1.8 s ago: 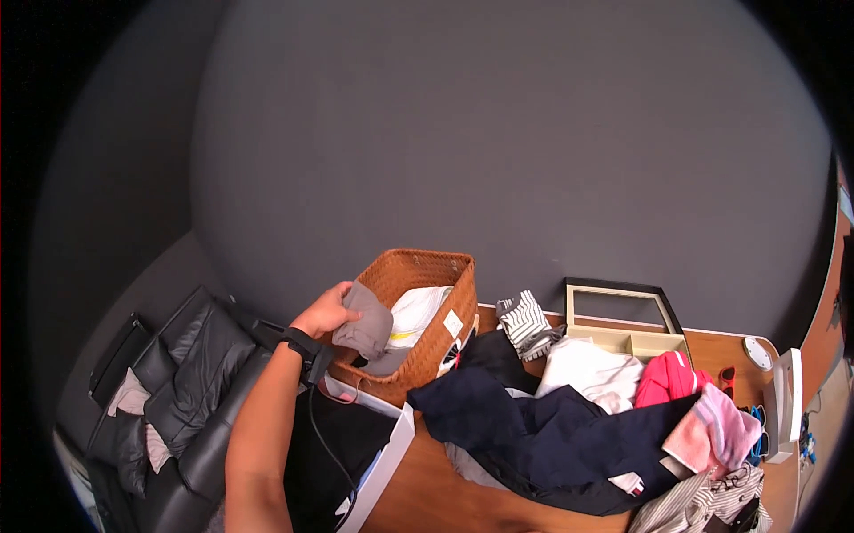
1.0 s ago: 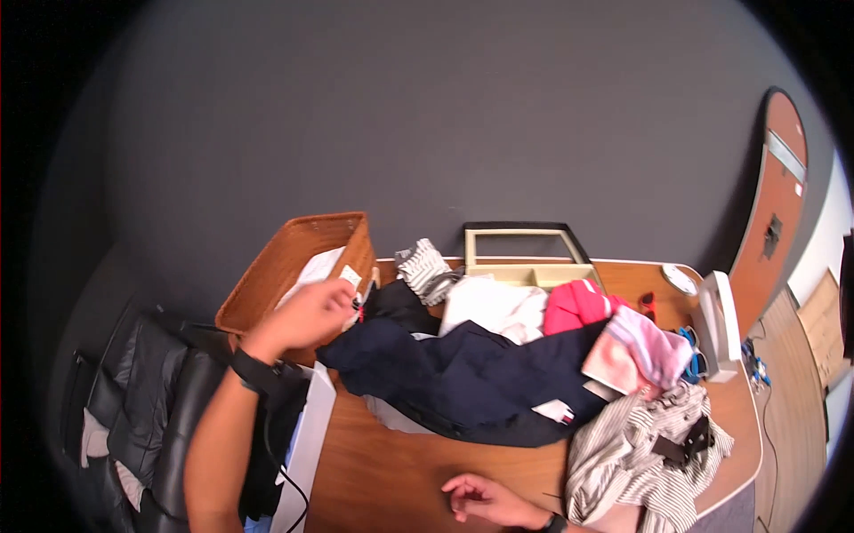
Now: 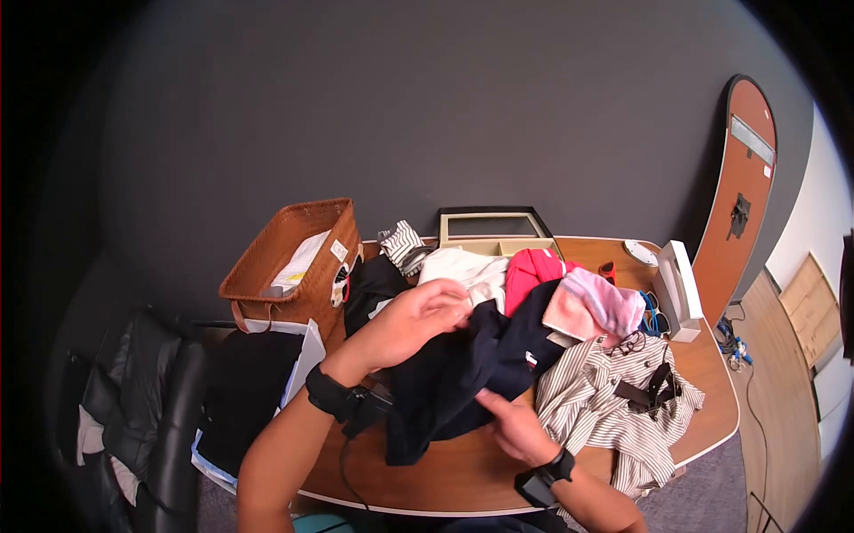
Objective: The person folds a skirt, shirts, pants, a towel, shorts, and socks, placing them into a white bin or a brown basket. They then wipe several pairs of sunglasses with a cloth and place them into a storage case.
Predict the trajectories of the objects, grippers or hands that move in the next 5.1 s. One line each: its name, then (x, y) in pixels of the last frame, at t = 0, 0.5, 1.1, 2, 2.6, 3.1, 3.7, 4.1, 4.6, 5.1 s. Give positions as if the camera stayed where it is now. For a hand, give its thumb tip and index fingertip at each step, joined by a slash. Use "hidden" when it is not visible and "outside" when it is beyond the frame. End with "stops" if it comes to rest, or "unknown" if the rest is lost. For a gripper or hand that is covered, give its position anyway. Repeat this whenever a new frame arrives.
navy long-sleeved shirt: (460, 370) (517, 374) (448, 379) (399, 338) (396, 327) (317, 244) (193, 241) (204, 257) (200, 276) (202, 279)
left hand: (456, 311)/(466, 305) (474, 457)/(473, 385) (390, 339)/(405, 319) (328, 261)/(341, 253) (371, 249)/(357, 169) (237, 78)/(260, 61) unknown
right hand: (480, 391)/(471, 371) (557, 362)/(527, 353) (519, 417)/(523, 418) (448, 314)/(449, 304) (408, 290)/(379, 252) (436, 313)/(438, 200) (409, 320)/(394, 283) (409, 358)/(390, 352) (350, 337)/(363, 288) (366, 301)/(361, 288)

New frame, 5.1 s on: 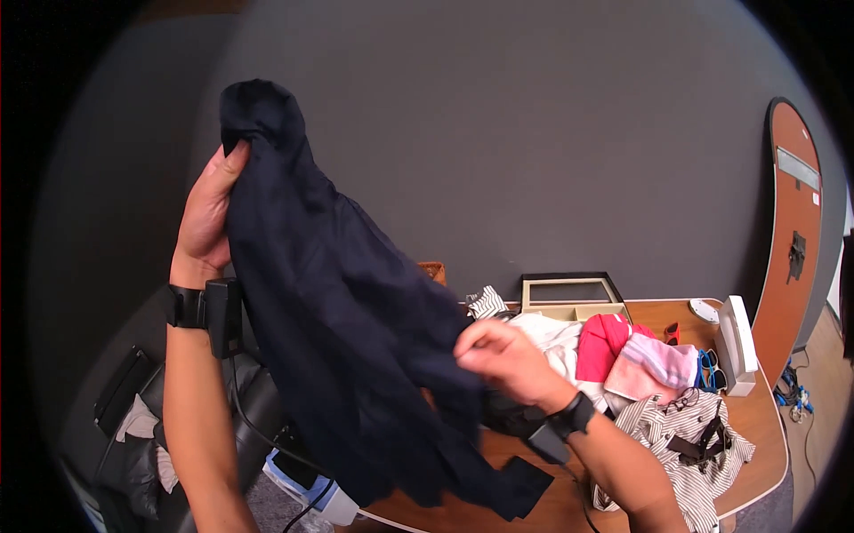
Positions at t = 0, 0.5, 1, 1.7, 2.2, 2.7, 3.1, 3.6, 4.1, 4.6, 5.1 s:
navy long-sleeved shirt: (354, 326) (365, 337) (363, 333) (350, 337) (319, 354) (343, 337) (361, 339) (339, 351) (309, 346) (537, 278) (577, 362)
left hand: (237, 143)/(272, 122) (266, 145)/(292, 131) (257, 144)/(285, 132) (207, 125)/(237, 100) (182, 66)/(219, 45) (188, 45)/(224, 32) (207, 31)/(249, 19) (213, 36)/(261, 6) (165, 83)/(206, 48) outside (386, 315)/(398, 303)
right hand: (465, 354)/(463, 344) (491, 399)/(478, 404) (464, 480)/(468, 458) (458, 456)/(466, 446) (468, 472)/(474, 461) (565, 453)/(573, 438) (561, 420)/(559, 414) (474, 474)/(469, 465) (533, 458)/(536, 443) (827, 298)/(824, 287) (766, 218)/(764, 206)

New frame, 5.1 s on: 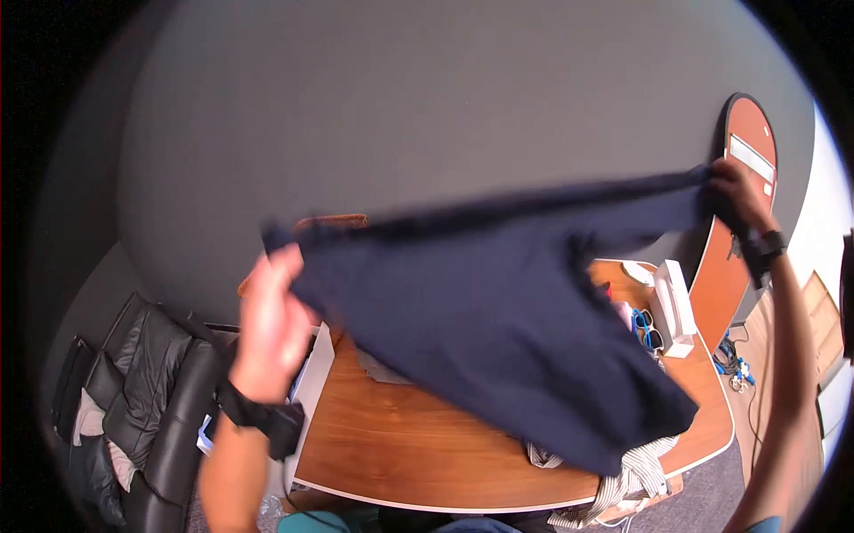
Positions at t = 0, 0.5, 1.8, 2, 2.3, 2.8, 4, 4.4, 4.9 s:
navy long-sleeved shirt: (500, 306) (460, 398) (390, 389) (384, 381) (439, 431) (413, 428) (425, 435) (404, 405) (405, 403)
left hand: (292, 254)/(305, 241) (322, 388)/(325, 381) (268, 302)/(271, 287) (320, 323)/(323, 299) (416, 478)/(424, 457) (364, 399)/(359, 392) (421, 464)/(422, 439) (334, 400)/(346, 394) (380, 401)/(364, 375)
right hand: (712, 185)/(710, 174) (606, 244)/(601, 236) (434, 431)/(422, 404) (420, 395)/(416, 371) (461, 387)/(457, 397) (409, 395)/(399, 378) (477, 485)/(466, 467) (422, 378)/(431, 351) (434, 430)/(424, 400)

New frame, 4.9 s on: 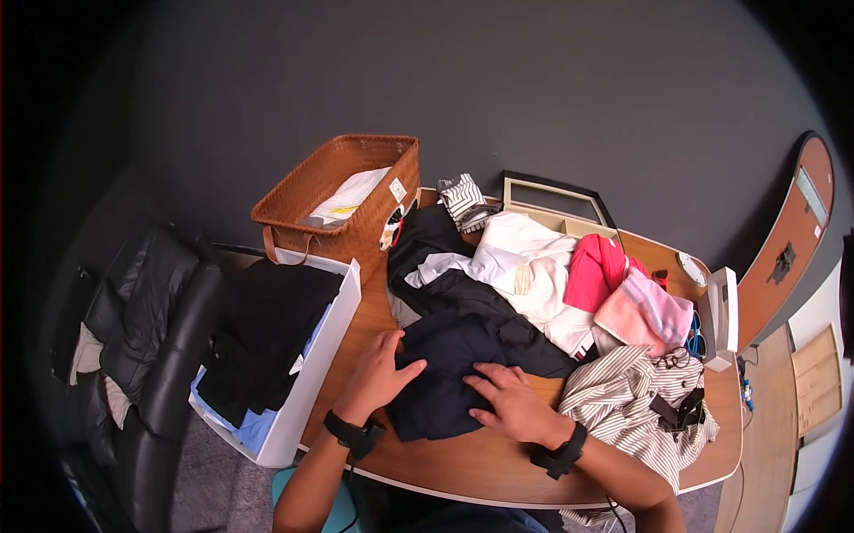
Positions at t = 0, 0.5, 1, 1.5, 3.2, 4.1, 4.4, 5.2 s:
navy long-sleeved shirt: (447, 373) (462, 399) (476, 400) (429, 291) (332, 216) (320, 215) stops
pink striped towel: (645, 313) (645, 313) (645, 313) (645, 313) (645, 313) (645, 313) (645, 313) (658, 257)
black, white and red jacket: (507, 282) (507, 282) (507, 282) (507, 282) (507, 282) (517, 277) (555, 279) (523, 296)
left hand: (417, 366)/(400, 332) (430, 396)/(415, 383) (442, 416)/(449, 396) (404, 309)/(399, 264) (303, 221)/(303, 217) (460, 350)/(476, 329) (494, 301)/(499, 290) (554, 343)/(552, 310)
right hand: (477, 410)/(473, 375) (503, 414)/(493, 393) (502, 411)/(490, 397) (508, 376)/(482, 345) (474, 402)/(454, 398) (480, 400)/(475, 370) (531, 385)/(539, 344) (707, 221)/(696, 203)

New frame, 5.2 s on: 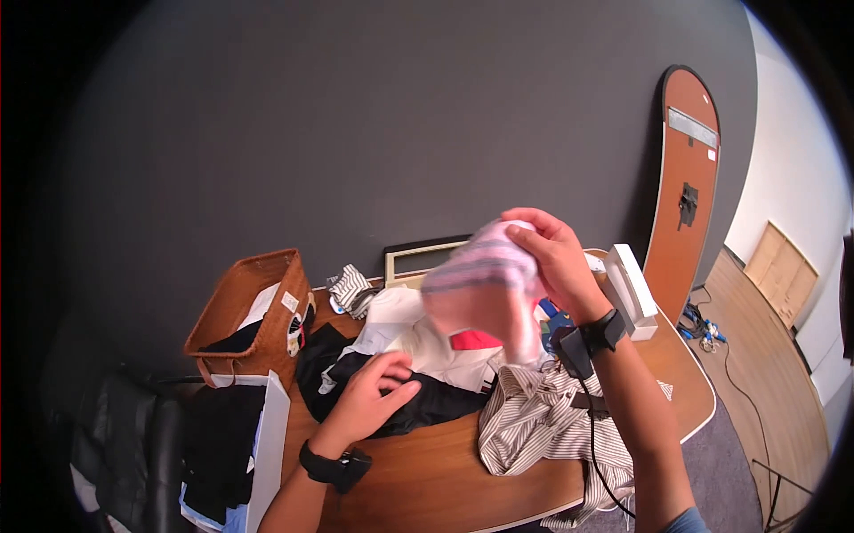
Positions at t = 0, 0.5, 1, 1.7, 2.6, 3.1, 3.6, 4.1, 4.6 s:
pink striped towel: (487, 286) (403, 395) (398, 474) (413, 464) (438, 420) (468, 437) (478, 422) (550, 409) (558, 409)
left hand: (416, 393)/(409, 368) (356, 373)/(363, 355) (302, 454)/(316, 437) (383, 496)/(384, 488) (317, 468)/(327, 468) (311, 391)/(316, 392) (343, 365)/(357, 356) (517, 300)/(519, 296) (470, 412)/(465, 404)
right hand: (512, 236)/(500, 223) (436, 345)/(437, 327) (491, 433)/(473, 414) (432, 493)/(406, 456) (513, 302)/(485, 311) (622, 348)/(611, 349) (493, 515)/(487, 456) (499, 488)/(501, 482) (592, 442)/(564, 438)

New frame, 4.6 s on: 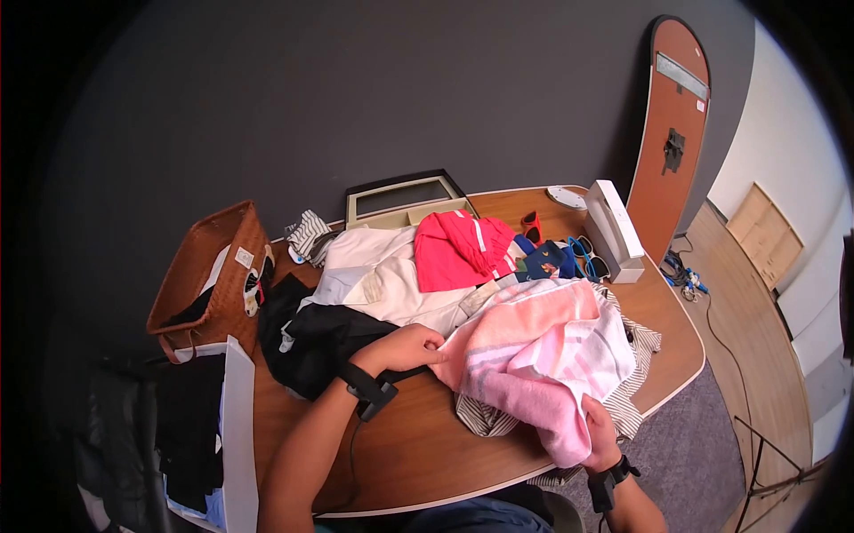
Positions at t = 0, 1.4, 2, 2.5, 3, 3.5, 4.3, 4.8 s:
pink striped towel: (540, 357) (303, 326) (290, 353) (275, 307) (377, 455) (355, 463) (363, 458) (364, 458)
left hand: (443, 363)/(438, 354) (97, 224)/(114, 203) (127, 303)/(137, 258) (108, 260)/(124, 261) (306, 515)/(309, 514) (259, 479)/(264, 480) (301, 478)/(287, 465) (319, 470)/(307, 450)
right hand: (581, 396)/(550, 391) (502, 226)/(466, 211) (500, 255)/(476, 221) (510, 125)/(517, 133) (525, 491)/(521, 483) (487, 488)/(482, 480) (387, 470)/(370, 446) (381, 481)/(368, 452)

